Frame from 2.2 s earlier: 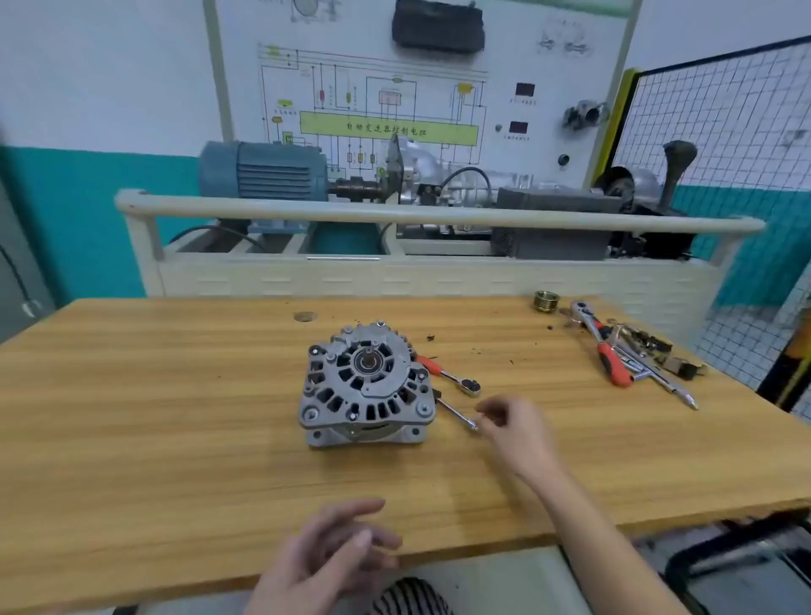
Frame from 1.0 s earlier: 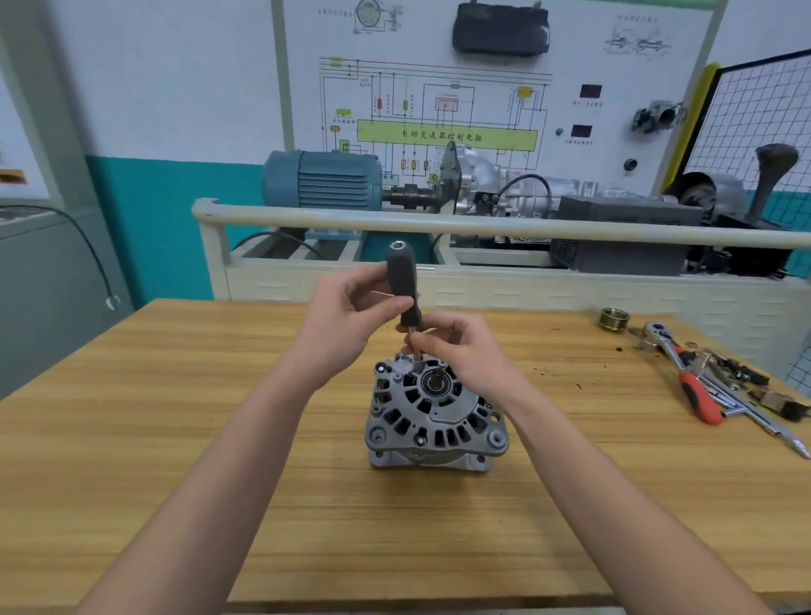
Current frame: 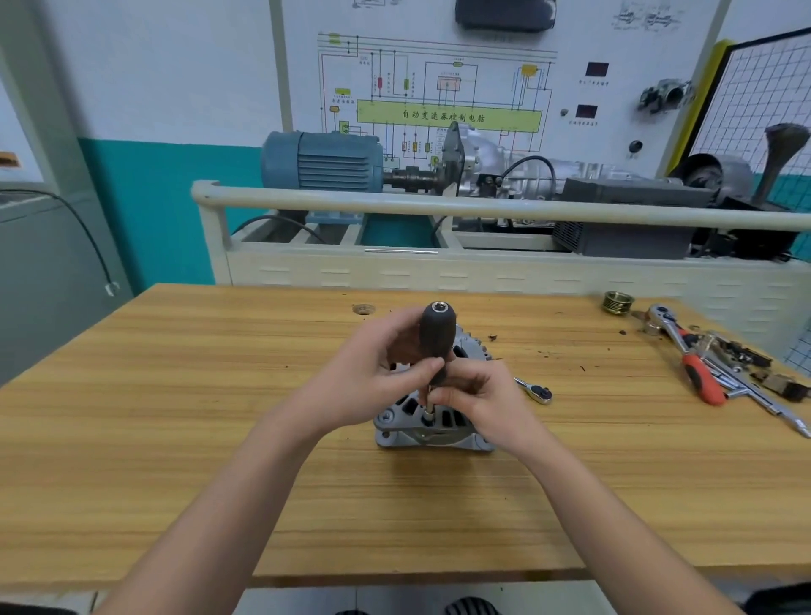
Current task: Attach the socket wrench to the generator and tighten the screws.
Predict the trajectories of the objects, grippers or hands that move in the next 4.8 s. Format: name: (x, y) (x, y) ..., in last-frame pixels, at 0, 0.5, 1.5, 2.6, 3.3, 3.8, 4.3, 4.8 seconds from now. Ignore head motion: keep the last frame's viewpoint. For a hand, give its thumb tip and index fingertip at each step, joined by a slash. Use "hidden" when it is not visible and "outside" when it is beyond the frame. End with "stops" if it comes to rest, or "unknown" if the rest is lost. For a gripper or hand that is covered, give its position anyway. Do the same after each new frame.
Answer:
black-handled socket driver: (435, 351) (432, 358) (421, 328) (428, 335) (436, 341) (434, 338) (428, 287) (429, 312)
small red-handled ratchet wrench: (520, 383) (520, 383) (520, 383) (520, 383) (520, 383) (517, 380) (554, 298) (522, 344)
left hand: (437, 361)/(452, 321) (448, 381)/(446, 331) (425, 344)/(437, 305) (453, 351)/(427, 327) (449, 359)/(453, 319) (443, 348)/(454, 309) (436, 300)/(454, 259) (454, 317)/(464, 299)
right hand: (426, 393)/(420, 386) (421, 406)/(419, 389) (409, 383)/(410, 366) (410, 386)/(412, 378) (436, 381)/(432, 350) (532, 397)/(537, 387) (582, 242)/(581, 234) (483, 271)/(454, 258)

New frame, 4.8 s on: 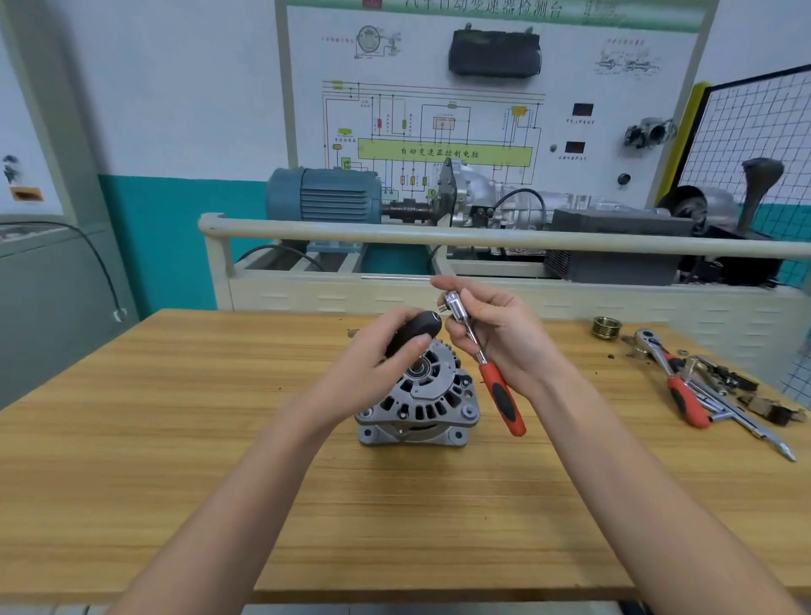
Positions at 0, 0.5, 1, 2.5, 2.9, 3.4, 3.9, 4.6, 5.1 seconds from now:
black-handled socket driver: (408, 334) (412, 337) (414, 347) (394, 331) (407, 355) (413, 350) (408, 356) (399, 347) (409, 355)
small red-handled ratchet wrench: (484, 361) (490, 365) (471, 362) (480, 328) (500, 339) (480, 317) (471, 319) (490, 348) (469, 321)
left hand: (428, 338)/(438, 321) (434, 339)/(445, 330) (446, 357)/(446, 349) (425, 310)/(421, 327) (441, 329)/(439, 353) (455, 354)/(430, 362) (446, 356)/(420, 374) (431, 343)/(414, 352) (448, 360)/(421, 365)
right hand: (453, 296)/(428, 284) (452, 315)/(434, 285) (435, 324)/(410, 296) (442, 321)/(436, 310) (499, 293)/(504, 332) (499, 263)/(515, 307) (475, 264)/(499, 305) (500, 294)/(507, 346) (473, 265)/(500, 302)

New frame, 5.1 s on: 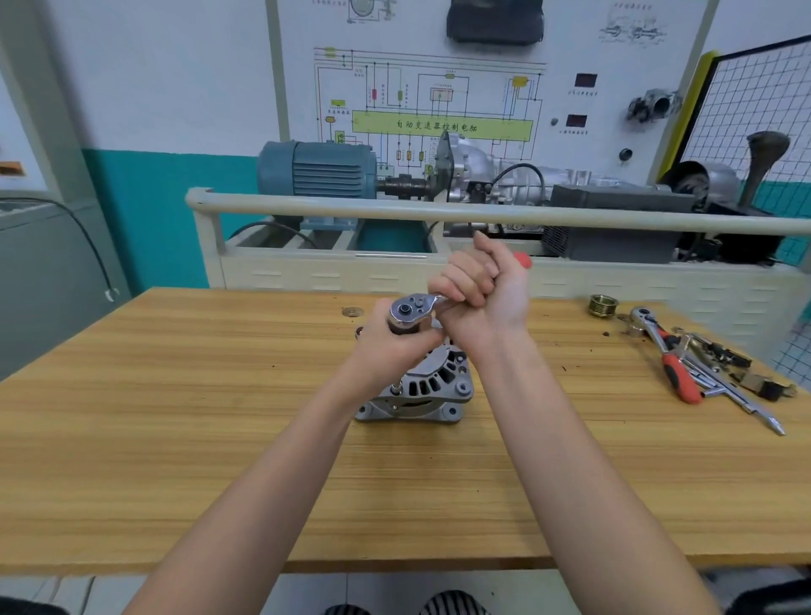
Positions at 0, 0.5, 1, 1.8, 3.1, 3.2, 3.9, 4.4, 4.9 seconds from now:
black-handled socket driver: (402, 330) (402, 332) (396, 325) (396, 326) (395, 319) stops
small red-handled ratchet wrench: (461, 289) (453, 282) (475, 320) (470, 306) (473, 310) (464, 293) (468, 300) (469, 309) (455, 279)
left hand: (442, 335)/(414, 340) (449, 342)/(420, 360) (435, 324)/(413, 332) (436, 330)/(415, 341) (431, 320)/(412, 326) (435, 333)/(410, 340) (431, 323)/(411, 334) (425, 315)/(406, 324) (435, 330)/(413, 338)
right hand: (468, 237)/(495, 275) (456, 230)/(483, 266) (504, 271)/(505, 322) (491, 254)/(501, 305) (498, 258)/(500, 312) (482, 240)/(496, 290) (490, 249)/(498, 299) (493, 262)/(495, 312) (465, 228)/(488, 268)

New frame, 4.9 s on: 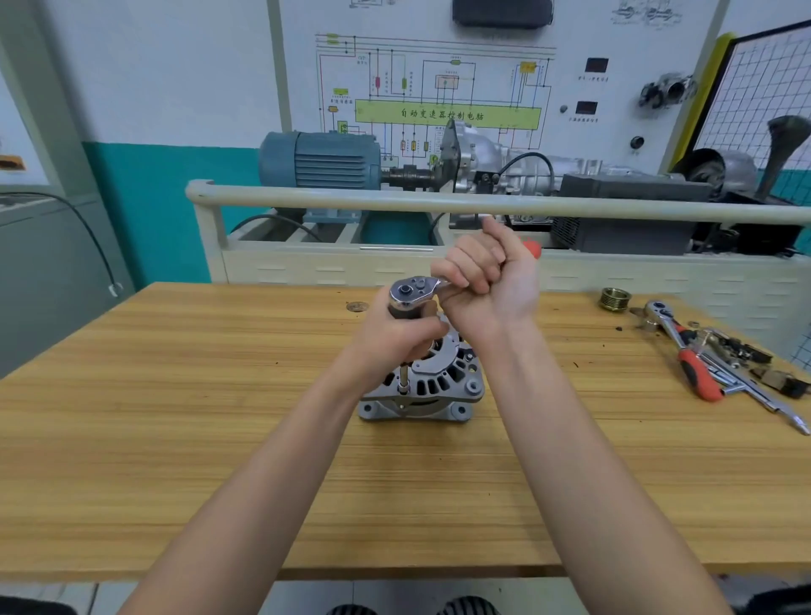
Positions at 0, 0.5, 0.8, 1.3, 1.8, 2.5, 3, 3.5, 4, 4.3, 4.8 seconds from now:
small red-handled ratchet wrench: (466, 273) (470, 278) (474, 284) (459, 269) (481, 301) (486, 301) (480, 289) (461, 262) (482, 284) (462, 268) (462, 270)
left hand: (445, 328)/(423, 337) (450, 333)/(424, 345) (436, 324)/(417, 329) (456, 334)/(424, 350) (433, 313)/(413, 319) (445, 317)/(420, 317) (438, 313)/(416, 319) (451, 335)/(426, 341) (441, 328)/(423, 336) (439, 333)/(420, 335) (455, 339)/(428, 352)
right hand: (477, 219)/(503, 262) (478, 221)/(503, 266) (492, 229)/(507, 276) (464, 214)/(493, 254) (505, 248)/(509, 305) (513, 248)/(516, 305) (500, 236)/(510, 288) (464, 210)/(495, 249) (498, 227)/(515, 278) (475, 216)/(500, 256) (468, 215)/(496, 255)

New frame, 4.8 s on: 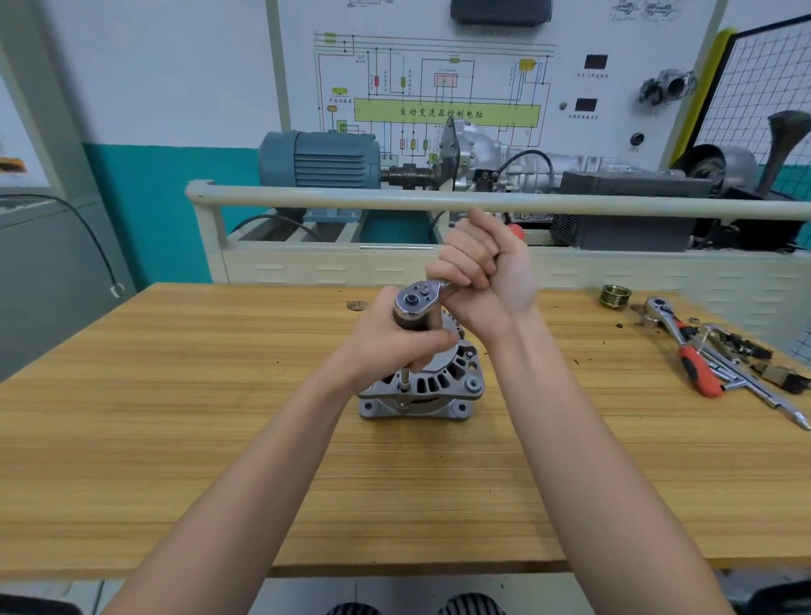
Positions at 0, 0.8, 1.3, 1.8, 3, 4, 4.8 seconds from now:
black-handled socket driver: (409, 325) (409, 310) (402, 313) (397, 306) (401, 307) (405, 310) (404, 320)
small red-handled ratchet wrench: (460, 268) (461, 262) (469, 275) (480, 304) (470, 272) (483, 285) (463, 270)
left hand: (454, 336)/(427, 349) (449, 325)/(426, 335) (444, 326)/(419, 334) (430, 304)/(414, 312) (437, 324)/(418, 327) (437, 318)/(423, 323) (449, 335)/(422, 345)
right hand: (465, 213)/(493, 253) (468, 211)/(497, 249) (488, 218)/(504, 267) (508, 250)/(504, 308) (487, 219)/(504, 264) (508, 231)/(518, 285) (475, 215)/(500, 259)

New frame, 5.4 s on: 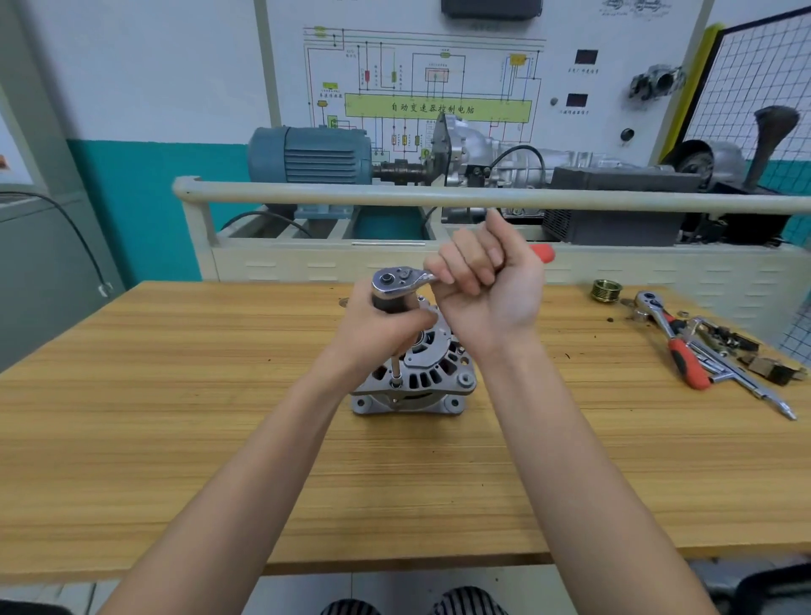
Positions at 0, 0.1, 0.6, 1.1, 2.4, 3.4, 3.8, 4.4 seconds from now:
small red-handled ratchet wrench: (463, 269) (451, 262) (472, 282) (478, 283) (463, 265) (477, 284) (458, 262) (447, 254)
left hand: (432, 316)/(409, 327) (444, 327)/(415, 339) (431, 317)/(410, 322) (430, 314)/(411, 317) (433, 320)/(411, 322) (429, 313)/(411, 317) (438, 323)/(412, 332) (449, 325)/(414, 345)
right hand: (481, 214)/(497, 262) (460, 207)/(488, 250) (496, 229)/(506, 281) (499, 232)/(508, 281) (480, 213)/(499, 255) (499, 231)/(510, 283) (467, 211)/(495, 248) (450, 201)/(480, 241)

